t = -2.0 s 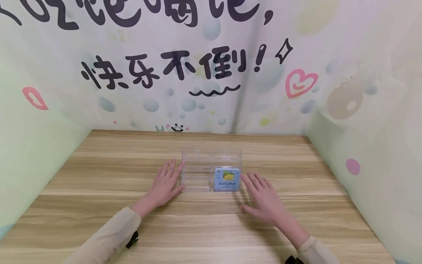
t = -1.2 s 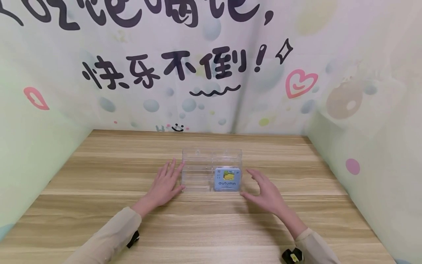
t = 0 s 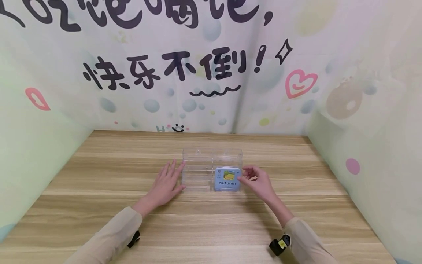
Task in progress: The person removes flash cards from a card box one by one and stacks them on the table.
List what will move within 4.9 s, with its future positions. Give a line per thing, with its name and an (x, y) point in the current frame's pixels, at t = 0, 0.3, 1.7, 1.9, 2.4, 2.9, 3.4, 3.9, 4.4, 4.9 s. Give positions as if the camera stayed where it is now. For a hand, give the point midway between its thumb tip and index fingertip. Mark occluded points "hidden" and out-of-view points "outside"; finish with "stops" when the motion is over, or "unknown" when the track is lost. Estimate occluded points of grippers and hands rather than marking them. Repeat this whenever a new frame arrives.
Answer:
blue "autumn" flash card: (228, 180) (228, 180) (228, 179) (229, 178) (230, 176) (230, 174) (231, 184) (229, 197) (228, 207) (226, 217)
right hand: (239, 173) (239, 172) (238, 170) (239, 169) (240, 168) (243, 168) (244, 177) (241, 187) (239, 196) (235, 205)

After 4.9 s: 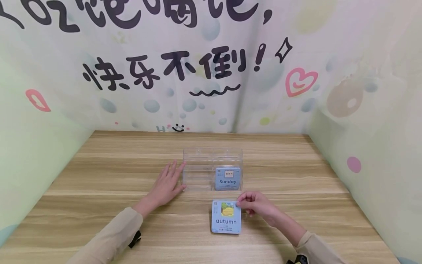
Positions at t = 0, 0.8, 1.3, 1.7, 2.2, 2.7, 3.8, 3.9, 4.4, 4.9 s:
right hand: (236, 204) (236, 206) (235, 206) (235, 206) (237, 206) (238, 205) (239, 198) (239, 196) (241, 191) (240, 186)

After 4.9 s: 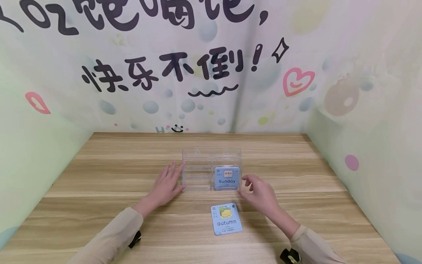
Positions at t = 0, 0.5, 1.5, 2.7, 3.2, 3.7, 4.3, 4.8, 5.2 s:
right hand: (239, 186) (239, 179) (237, 173) (235, 169) (237, 169) (239, 168) (242, 166) (241, 166) (242, 171)

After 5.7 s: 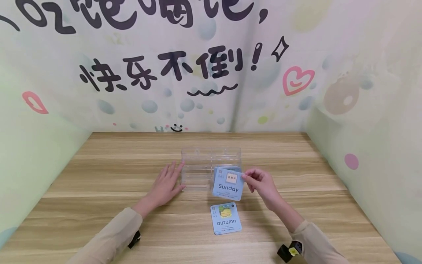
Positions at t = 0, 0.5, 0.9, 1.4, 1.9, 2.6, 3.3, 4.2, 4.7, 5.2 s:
blue "Sunday" flash card: (228, 185) (228, 192) (228, 198) (227, 206) (227, 213) (226, 216) (227, 219) stops
right hand: (242, 176) (241, 183) (239, 188) (237, 195) (236, 200) (234, 204) (235, 206) (238, 205) (240, 199) (240, 196)

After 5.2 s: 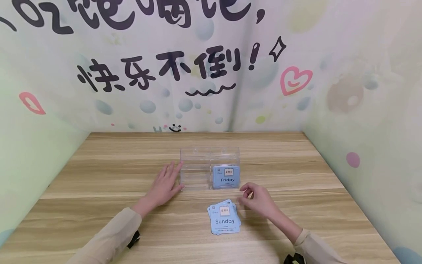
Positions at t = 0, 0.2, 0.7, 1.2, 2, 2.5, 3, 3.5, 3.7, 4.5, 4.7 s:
right hand: (239, 195) (239, 194) (240, 188) (239, 184) (240, 175) (239, 172) (236, 170) stops

